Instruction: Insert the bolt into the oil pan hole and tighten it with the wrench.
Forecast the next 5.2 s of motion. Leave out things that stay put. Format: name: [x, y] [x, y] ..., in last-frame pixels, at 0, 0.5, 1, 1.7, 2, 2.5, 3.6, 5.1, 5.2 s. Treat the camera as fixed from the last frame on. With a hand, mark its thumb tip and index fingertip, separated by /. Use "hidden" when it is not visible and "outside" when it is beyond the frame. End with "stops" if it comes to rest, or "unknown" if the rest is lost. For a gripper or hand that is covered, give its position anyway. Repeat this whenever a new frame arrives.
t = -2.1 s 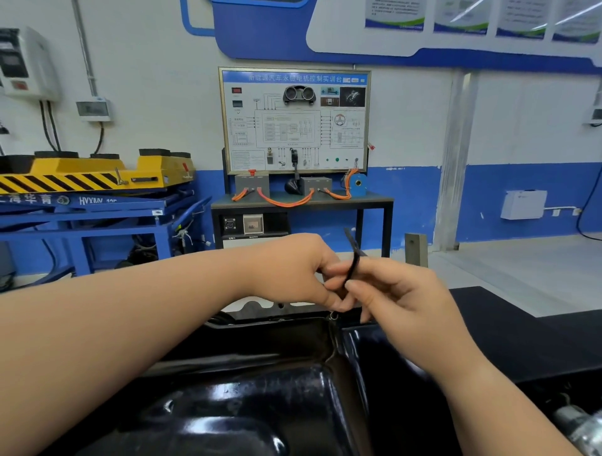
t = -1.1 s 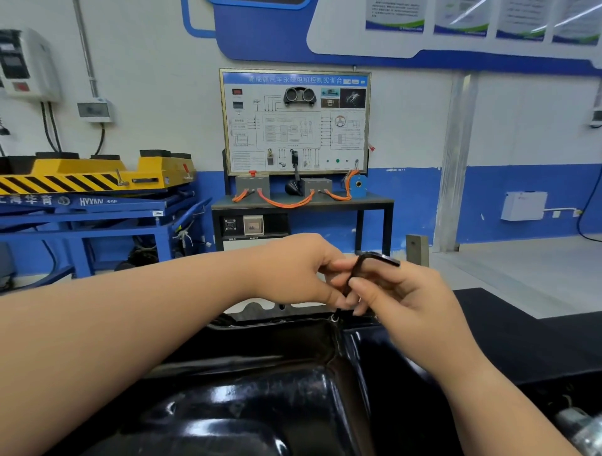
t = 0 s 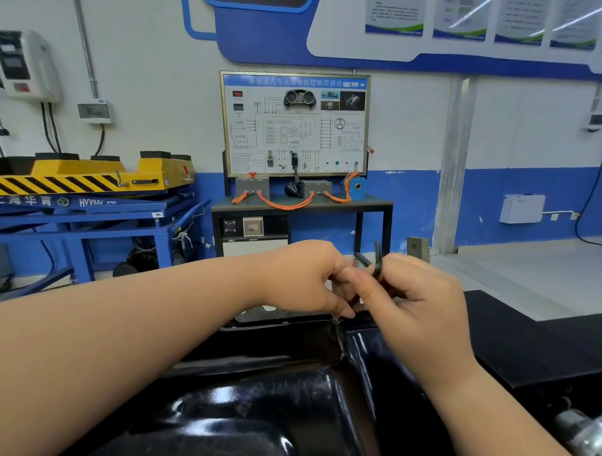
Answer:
black L-shaped hex wrench: [377, 269] [360, 274] [364, 277] [363, 286] [353, 275] [361, 277] [348, 272] [353, 276] [358, 271]
left hand: [357, 310]/[353, 303] [359, 311]/[348, 301] [358, 311]/[349, 305] [364, 317]/[352, 303] [354, 309]/[333, 300] [362, 313]/[352, 305] [355, 312]/[329, 295] stops
right hand: [352, 266]/[381, 306] [344, 291]/[345, 291] [341, 294]/[346, 291] [338, 298]/[359, 297] [344, 294]/[330, 280] [336, 297]/[334, 288] [341, 295]/[328, 277] [336, 284]/[342, 295] [338, 281]/[338, 285]

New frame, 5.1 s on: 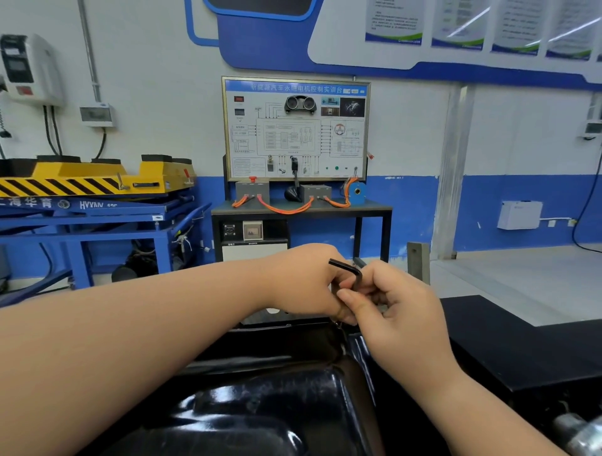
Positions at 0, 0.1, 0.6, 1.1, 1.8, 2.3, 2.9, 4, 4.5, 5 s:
black L-shaped hex wrench: [357, 279] [361, 274] [385, 269] [375, 289] [469, 273] [466, 278] [441, 265] [435, 278] [434, 278] [430, 273]
small silver socket bolt: hidden hidden [311, 268] [345, 278] [383, 274] [375, 288] [377, 290] [397, 316] [389, 320] [388, 319]
left hand: [353, 312]/[334, 296] [356, 309]/[337, 296] [337, 228]/[334, 250] [361, 236]/[357, 255] [379, 287]/[377, 287] [377, 298]/[376, 294] [388, 303]/[375, 291] [392, 317]/[398, 307] [394, 310]/[389, 305] [390, 308]/[381, 303]
right hand: [340, 287]/[346, 298] [342, 284]/[342, 288] [348, 276]/[351, 276] [363, 284]/[335, 264] [465, 236]/[417, 238] [480, 235]/[433, 272] [415, 254]/[421, 256] [417, 267]/[411, 271] [414, 266]/[408, 272] [415, 264]/[400, 289]

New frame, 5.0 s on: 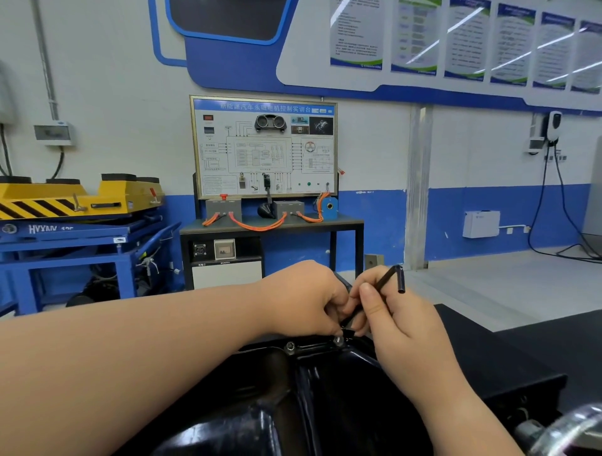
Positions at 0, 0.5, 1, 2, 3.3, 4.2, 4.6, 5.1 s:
black L-shaped hex wrench: [377, 287] [374, 292] [369, 284] [368, 287] [369, 293] [388, 321] [393, 318] [385, 319]
left hand: [345, 326]/[334, 321] [342, 325]/[337, 323] [343, 316]/[328, 324] [344, 319]/[328, 324] [349, 335]/[329, 333] [330, 309]/[352, 322] [340, 333]/[352, 330] [351, 340]/[342, 335]
right hand: [363, 278]/[349, 305] [353, 293]/[339, 302] [354, 296]/[338, 292] [361, 292]/[340, 276] [353, 296]/[342, 309] [370, 314]/[360, 321] [378, 319]/[362, 324] [363, 319]/[363, 327]

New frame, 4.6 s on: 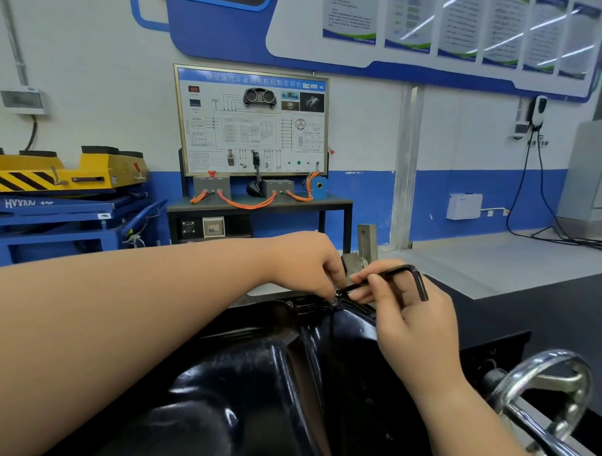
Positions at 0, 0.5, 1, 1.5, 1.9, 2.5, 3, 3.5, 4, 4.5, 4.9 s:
black L-shaped hex wrench: [386, 275] [379, 275] [377, 268] [366, 262] [374, 261] [383, 278] [381, 269] [378, 267] [387, 268] [377, 270] [376, 269]
left hand: [335, 292]/[346, 290] [345, 299]/[337, 295] [349, 299]/[332, 293] [348, 297]/[332, 292] [347, 294]/[332, 296] [339, 293]/[334, 292] [339, 292]/[334, 296] [345, 298]/[335, 288] [338, 294]/[343, 290] [346, 296]/[340, 292] [345, 294]/[333, 294]
right hand: [372, 276]/[357, 280] [359, 276]/[358, 284] [348, 270]/[357, 284] [359, 271]/[343, 263] [361, 273]/[354, 278] [357, 278]/[349, 275] [363, 270]/[349, 259] [363, 269]/[364, 265] [374, 275]/[365, 273] [361, 272]/[359, 273] [355, 272]/[358, 282]

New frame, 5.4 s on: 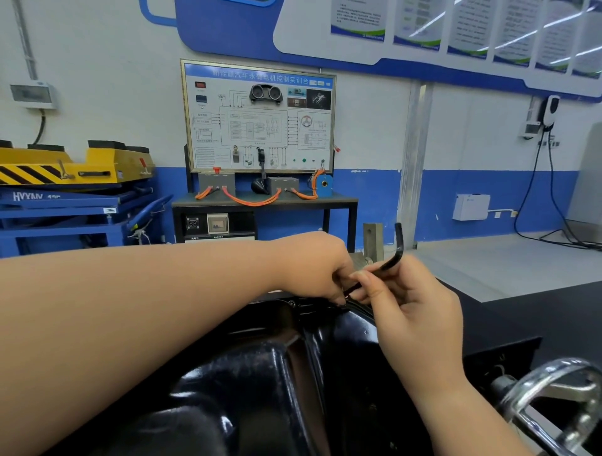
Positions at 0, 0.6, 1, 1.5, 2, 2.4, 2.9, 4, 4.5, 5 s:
black L-shaped hex wrench: [381, 269] [379, 274] [370, 269] [382, 267] [372, 267] [374, 269] [373, 267] [382, 272] [377, 265] [368, 266]
right hand: [358, 272]/[360, 281] [371, 275]/[352, 267] [362, 269]/[348, 275] [350, 271]/[356, 281] [345, 274]/[354, 283] [357, 280]/[336, 265] [351, 279]/[340, 274] [345, 272]/[351, 274] [345, 270]/[358, 282] [348, 274]/[354, 284]

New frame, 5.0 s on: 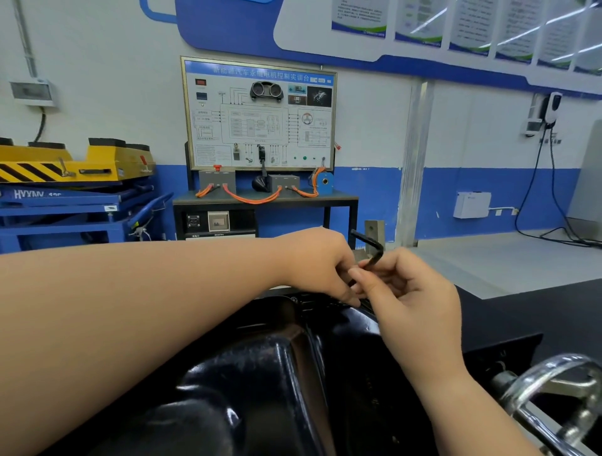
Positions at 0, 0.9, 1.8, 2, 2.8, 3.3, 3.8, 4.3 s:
left hand: [361, 294]/[335, 284] [354, 291]/[331, 281] [350, 285]/[331, 281] [357, 286]/[330, 284] [358, 285]/[330, 284] [356, 287]/[328, 277] stops
right hand: [350, 271]/[357, 280] [349, 271]/[347, 270] [344, 270]/[348, 267] [358, 271]/[343, 260] [357, 266]/[350, 261] [352, 268]/[332, 261] [343, 265]/[359, 278] [345, 264]/[357, 270]

